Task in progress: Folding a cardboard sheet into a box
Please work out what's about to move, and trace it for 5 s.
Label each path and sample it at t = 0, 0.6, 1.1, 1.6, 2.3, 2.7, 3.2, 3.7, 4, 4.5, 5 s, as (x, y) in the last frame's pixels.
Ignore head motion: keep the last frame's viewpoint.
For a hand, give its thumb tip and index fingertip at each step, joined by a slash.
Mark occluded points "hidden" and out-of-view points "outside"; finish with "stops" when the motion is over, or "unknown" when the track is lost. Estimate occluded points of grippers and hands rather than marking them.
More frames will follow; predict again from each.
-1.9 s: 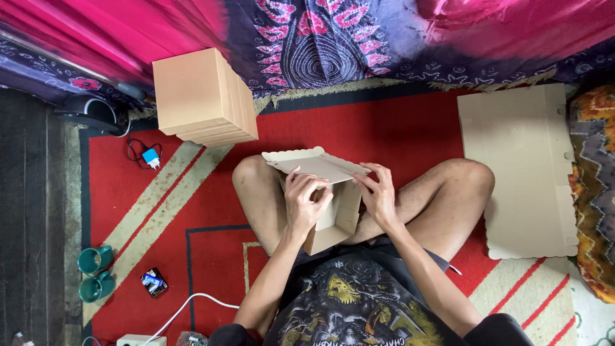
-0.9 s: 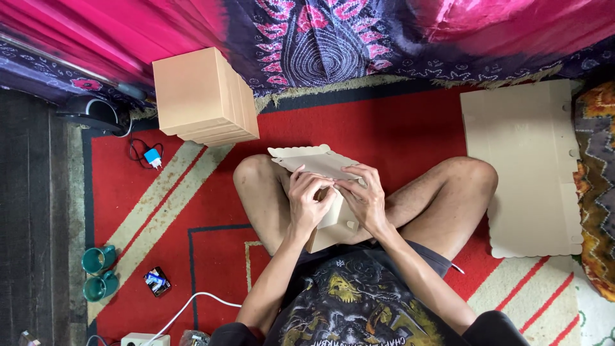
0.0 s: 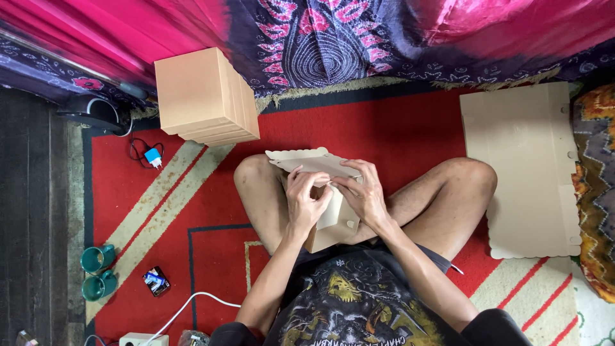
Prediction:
open cardboard box with scalloped lid: (327, 200) (327, 199) (326, 198) (326, 196) (325, 195) (325, 195) (332, 210) (358, 245) (362, 239) (349, 223) (345, 214)
left hand: (327, 185)/(329, 179) (331, 183)/(333, 183) (331, 182)/(332, 179) (328, 182)/(329, 180) (333, 192)/(331, 175) (333, 191)/(329, 174) (332, 195)/(325, 175) (346, 224)/(338, 204) (347, 226)/(341, 209) (332, 211)/(329, 199) (326, 204)/(322, 195)
right hand: (334, 183)/(332, 179) (344, 181)/(343, 177) (334, 182)/(333, 176) (364, 175)/(363, 171) (335, 179)/(334, 174) (334, 180)/(332, 175) (332, 181)/(328, 177) (345, 211)/(342, 207) (351, 217)/(345, 213) (336, 204)/(333, 201) (324, 198)/(321, 196)

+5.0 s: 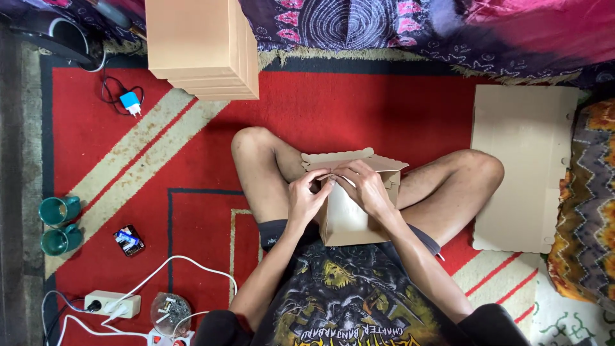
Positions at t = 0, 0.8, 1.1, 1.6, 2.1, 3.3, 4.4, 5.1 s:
left hand: (333, 183)/(330, 173) (336, 178)/(333, 176) (342, 182)/(334, 163) (337, 171)/(333, 163) (332, 176)/(330, 175) (340, 186)/(331, 170) (341, 183)/(331, 170) (335, 168)/(327, 160)
right hand: (334, 178)/(331, 174) (379, 170)/(378, 167) (378, 167)/(376, 165) (373, 160)/(374, 151) (355, 172)/(352, 168) (368, 165)/(365, 159) (377, 164)/(376, 158) (368, 161)/(367, 156)

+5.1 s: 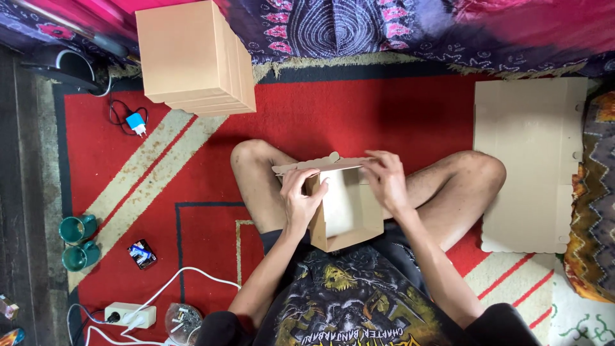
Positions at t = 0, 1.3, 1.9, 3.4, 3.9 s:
right hand: (363, 170)/(362, 165) (372, 170)/(370, 165) (329, 177)/(326, 172) (368, 170)/(368, 165) (341, 178)/(341, 170)

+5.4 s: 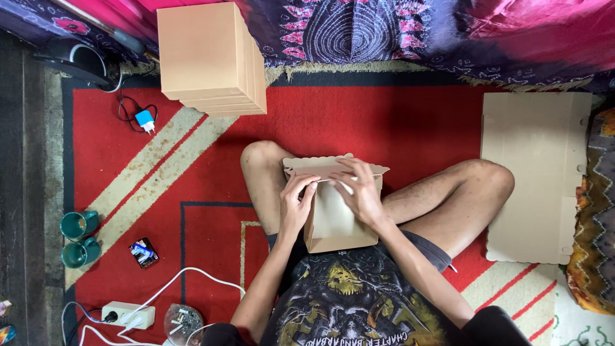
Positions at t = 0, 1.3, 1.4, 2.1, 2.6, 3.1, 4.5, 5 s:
open cardboard box with scalloped lid: (338, 200) (351, 195) (350, 195) (344, 193) (340, 193) (348, 188) (348, 202) (346, 203)
right hand: (331, 182)/(329, 175) (382, 164)/(378, 155) (376, 163)/(374, 157) (375, 161)/(373, 154) (353, 167)/(349, 164) (330, 180)/(324, 172) (335, 187)/(330, 178) (348, 180)/(344, 175)

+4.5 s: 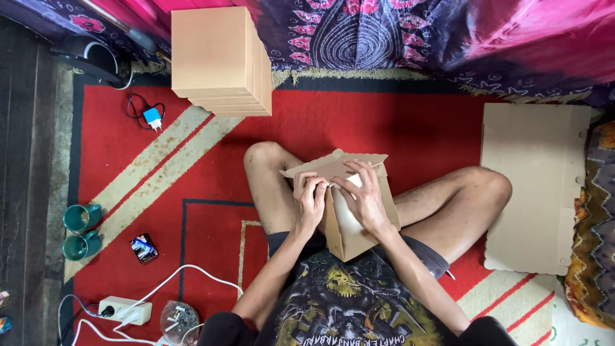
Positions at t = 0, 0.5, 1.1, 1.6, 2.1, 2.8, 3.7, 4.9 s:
open cardboard box with scalloped lid: (348, 202) (346, 203) (350, 200) (346, 201) (341, 201) (372, 216) (359, 217) (357, 214)
left hand: (322, 182)/(324, 186) (325, 182)/(326, 185) (329, 184)/(329, 186) (323, 187)/(324, 189) (321, 189)/(321, 191) (355, 205)/(351, 186) (340, 197)/(338, 198) (343, 193)/(344, 187)
right hand: (335, 187)/(331, 179) (349, 181)/(345, 176) (365, 170)/(364, 166) (367, 170)/(365, 163) (337, 192)/(331, 185) (399, 186)/(395, 177) (386, 187)/(383, 180) (385, 186)/(379, 179)

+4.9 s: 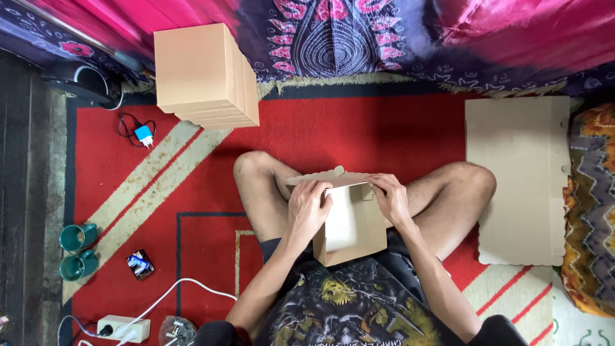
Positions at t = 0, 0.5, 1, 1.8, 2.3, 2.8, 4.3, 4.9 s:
left hand: (329, 195)/(330, 190) (332, 186)/(333, 184) (325, 183)/(325, 181) (325, 179)/(325, 177) (322, 182)/(322, 181) (326, 181)/(328, 180) stops
right hand: (372, 186)/(366, 180) (343, 187)/(340, 180) (372, 180)/(369, 174) (363, 176)/(361, 171) (359, 177)/(356, 171) (333, 184)/(329, 177) (337, 184)/(332, 177) (344, 182)/(340, 178)

